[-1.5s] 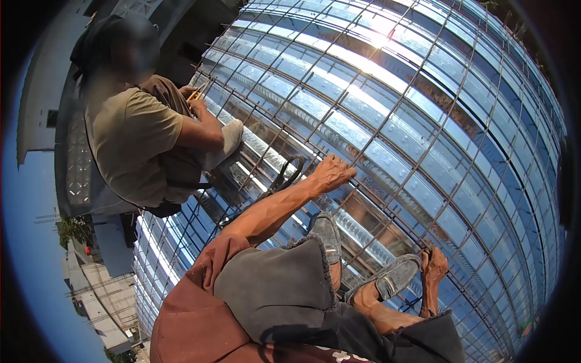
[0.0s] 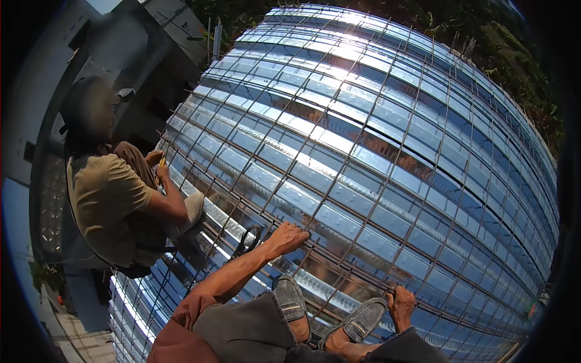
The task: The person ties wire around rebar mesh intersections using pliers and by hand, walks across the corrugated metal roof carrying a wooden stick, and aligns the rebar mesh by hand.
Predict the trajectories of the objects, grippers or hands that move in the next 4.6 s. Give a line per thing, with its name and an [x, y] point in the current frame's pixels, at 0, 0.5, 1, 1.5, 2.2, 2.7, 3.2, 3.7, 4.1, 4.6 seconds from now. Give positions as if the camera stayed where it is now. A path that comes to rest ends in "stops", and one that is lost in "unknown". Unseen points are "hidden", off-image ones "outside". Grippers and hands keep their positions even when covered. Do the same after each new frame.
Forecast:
steel rebar mesh sheet: [377, 172] [380, 171] [390, 177] [451, 216] [456, 226] [454, 218] [443, 202] [456, 214] [446, 215] [380, 197]

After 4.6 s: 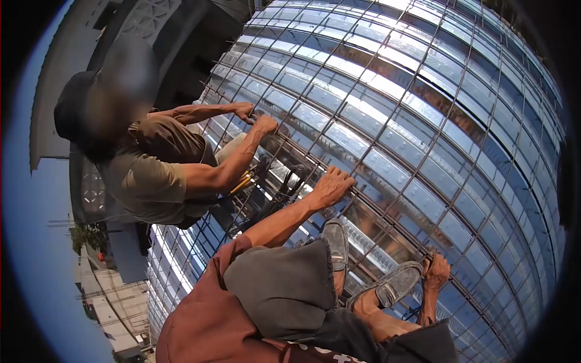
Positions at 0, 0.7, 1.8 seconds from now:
steel rebar mesh sheet: [431, 150] [429, 146] [443, 159]

